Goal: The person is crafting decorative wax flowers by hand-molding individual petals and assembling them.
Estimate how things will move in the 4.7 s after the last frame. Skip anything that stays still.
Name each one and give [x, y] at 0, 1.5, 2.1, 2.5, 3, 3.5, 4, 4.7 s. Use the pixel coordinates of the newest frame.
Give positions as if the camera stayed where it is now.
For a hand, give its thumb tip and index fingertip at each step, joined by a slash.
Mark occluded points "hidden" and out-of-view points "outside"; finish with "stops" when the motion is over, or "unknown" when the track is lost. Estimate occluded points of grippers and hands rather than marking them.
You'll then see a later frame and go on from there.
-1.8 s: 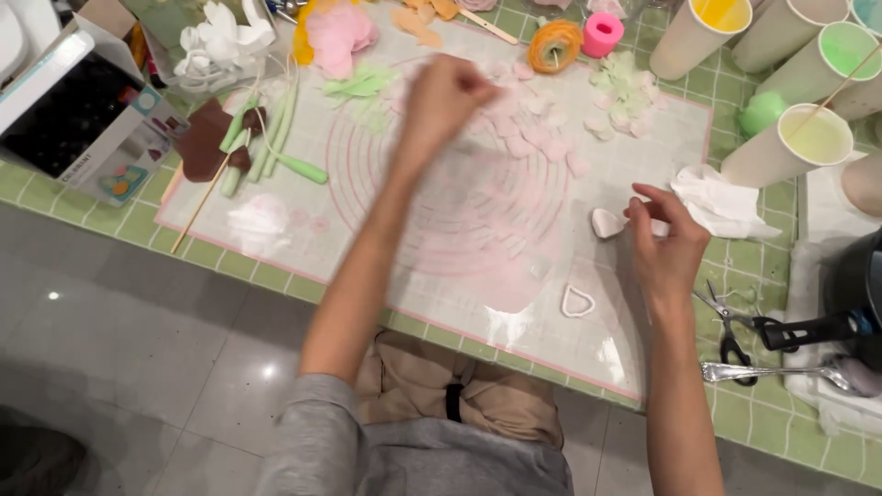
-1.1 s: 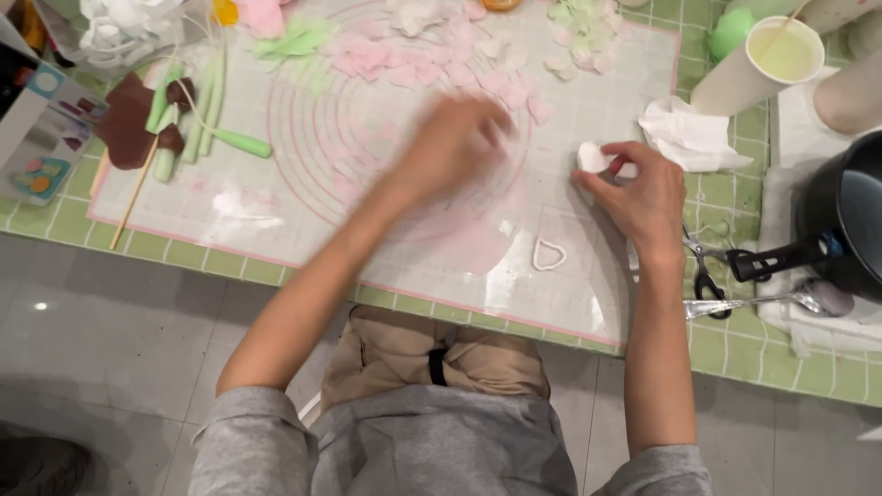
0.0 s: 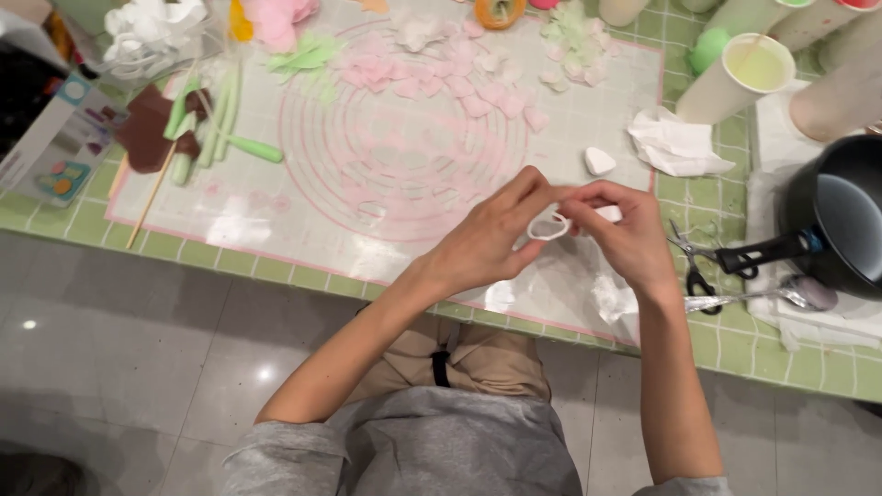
white petal-shaped outline cutter: [547, 225] [412, 221] [416, 221] [419, 219] [419, 216] [417, 218] [415, 214] [420, 218]
white silicone petal mold half, concave: [606, 214] hidden [465, 221] [462, 212] [461, 210] [459, 215] [473, 205] [471, 229]
left hand: [539, 249]/[577, 190] [404, 239]/[406, 205] [408, 234]/[411, 212] [410, 228]/[403, 217] [413, 231]/[402, 217] [407, 227]/[405, 208] [408, 234]/[409, 200] [411, 230]/[423, 215]
right hand: [568, 207]/[566, 206] [648, 198]/[661, 154] [432, 234]/[431, 212] [435, 228]/[433, 214] [431, 231]/[433, 214] [430, 230]/[433, 215] [439, 225]/[433, 201] [438, 249]/[436, 210]

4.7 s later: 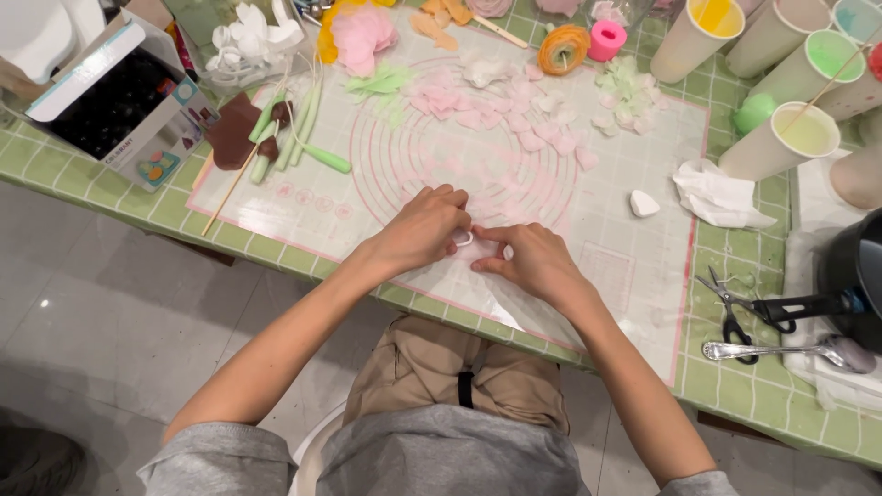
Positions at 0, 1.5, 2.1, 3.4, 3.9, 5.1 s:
white silicone petal mold half, concave: [507, 252] [499, 243] [492, 236] [486, 238] stops
right hand: [475, 268]/[475, 231] [459, 255]/[467, 233] [460, 253]/[464, 237] [461, 251]/[468, 244] [461, 260]/[467, 241] [457, 253]/[462, 247]

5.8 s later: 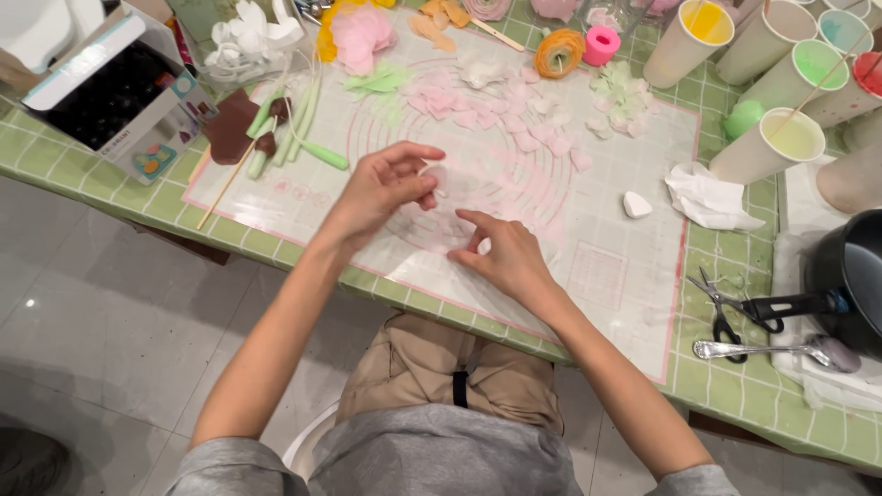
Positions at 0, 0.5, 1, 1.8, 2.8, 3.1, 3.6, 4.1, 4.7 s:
white petal-shaped outline cutter: [431, 185] [548, 225] [588, 231] [583, 299] stops
white silicone petal mold half, concave: [484, 247] [592, 263] [648, 271] [657, 272] [629, 255] [632, 247] [666, 261] [675, 256] [674, 240]
white silicone petal mold half, domed: [635, 204] [635, 204] [635, 204] [635, 204] [635, 204] [635, 204] [636, 208] [674, 240] [673, 237]
thin pink wax petal: [431, 186] [549, 226] [605, 238] [649, 226] [631, 251] [634, 245] [667, 258] hidden hidden
left hand: [432, 181]/[440, 160] [546, 227]/[555, 212] [595, 229]/[608, 228] [584, 285]/[615, 267] [622, 243]/[613, 240] [635, 236]/[627, 227] [630, 221]/[647, 200] [674, 260]/[706, 216] [678, 257]/[701, 211]
right hand: [453, 258]/[456, 222] [556, 241]/[564, 207] [603, 255]/[620, 223] [666, 237]/[649, 238] [679, 226]/[621, 221] [658, 235]/[627, 219] [691, 255]/[669, 240] [699, 241]/[676, 221] [693, 248]/[679, 223]

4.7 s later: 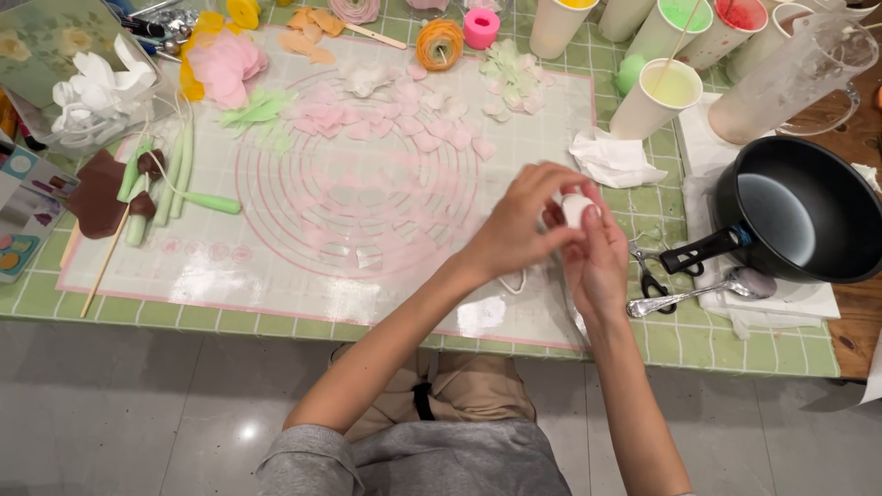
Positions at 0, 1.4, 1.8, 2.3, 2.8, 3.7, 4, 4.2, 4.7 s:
white silicone petal mold half, concave: [573, 214] [515, 147] [523, 158] [535, 159] [527, 161] [537, 156] [538, 143] [541, 148] [556, 138]
white silicone petal mold half, domed: [577, 208] [516, 141] [523, 152] [536, 152] [527, 154] [532, 145] [524, 128] [521, 128] [512, 178]
left hand: [575, 233]/[584, 183] [521, 151]/[510, 140] [519, 140]/[517, 145] [531, 158]/[530, 145] [522, 149]/[522, 148] [536, 170]/[534, 116] [526, 153]/[523, 120] [523, 150]/[520, 117] [525, 184]/[526, 158]
right hand: [596, 216]/[580, 192] [518, 157]/[520, 142] [534, 154]/[531, 151] [547, 148]/[542, 146] [541, 151]/[533, 149] [547, 149]/[543, 147] [549, 137]/[530, 133] [548, 140]/[535, 130] [574, 138]/[558, 122]

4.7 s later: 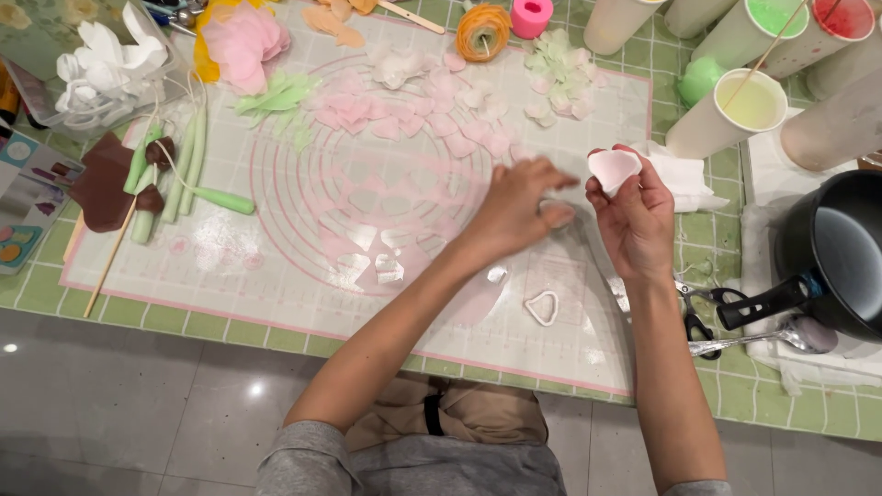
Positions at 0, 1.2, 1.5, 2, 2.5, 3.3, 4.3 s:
white petal-shaped outline cutter: [540, 307] [540, 307] [540, 307] [428, 283] [430, 282] stops
white silicone petal mold half, concave: [613, 171] [619, 197] [612, 205] [605, 223] [482, 283] hidden hidden
white silicone petal mold half, domed: [557, 212] [562, 230] stops
left hand: [570, 217]/[574, 188] [333, 137]/[319, 123] [513, 308]/[546, 284] [459, 308]/[449, 254] [435, 303]/[421, 274] [420, 301]/[419, 291] [426, 299]/[420, 286]
right hand: [636, 175]/[617, 150] [635, 170]/[615, 165] [619, 182]/[623, 163] [582, 202]/[577, 199] [452, 294]/[441, 272] [445, 292]/[442, 279] [446, 293]/[451, 284]

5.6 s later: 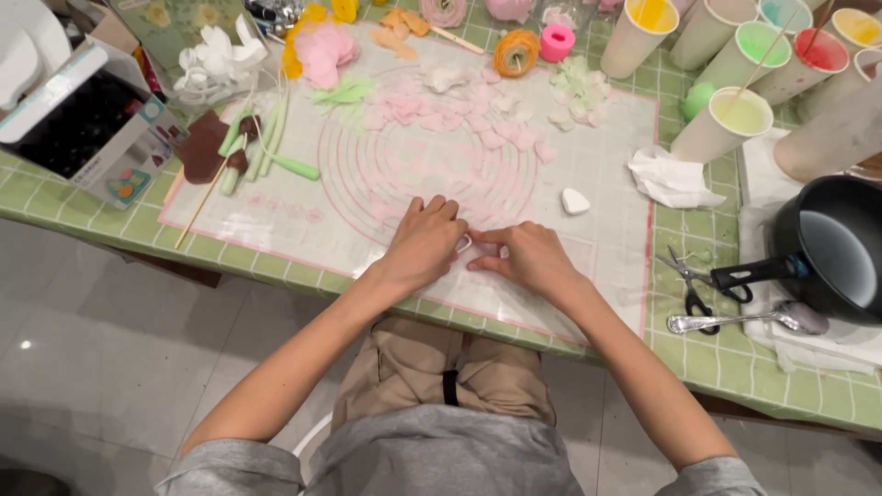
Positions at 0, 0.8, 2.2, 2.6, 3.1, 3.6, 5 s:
white petal-shaped outline cutter: [463, 242] [459, 243] [460, 240] [459, 240] [456, 238] [508, 221] [586, 250]
white silicone petal mold half, concave: hidden [499, 243] [493, 240] [494, 246] [487, 245] hidden [632, 283]
thin pink wax petal: hidden [458, 244] [460, 243] [459, 243] [482, 233] [508, 221] [620, 245]
left hand: [449, 256]/[457, 239] [454, 259]/[469, 217] [456, 256]/[450, 237] [462, 250]/[456, 233] [455, 246]/[454, 234] [504, 222]/[510, 201] [570, 248]/[587, 239]
right hand: [471, 272]/[476, 239] [465, 256]/[469, 238] [462, 264]/[468, 253] [463, 263]/[464, 250] [462, 254]/[464, 245] [520, 237]/[517, 209] [636, 243]/[624, 250]

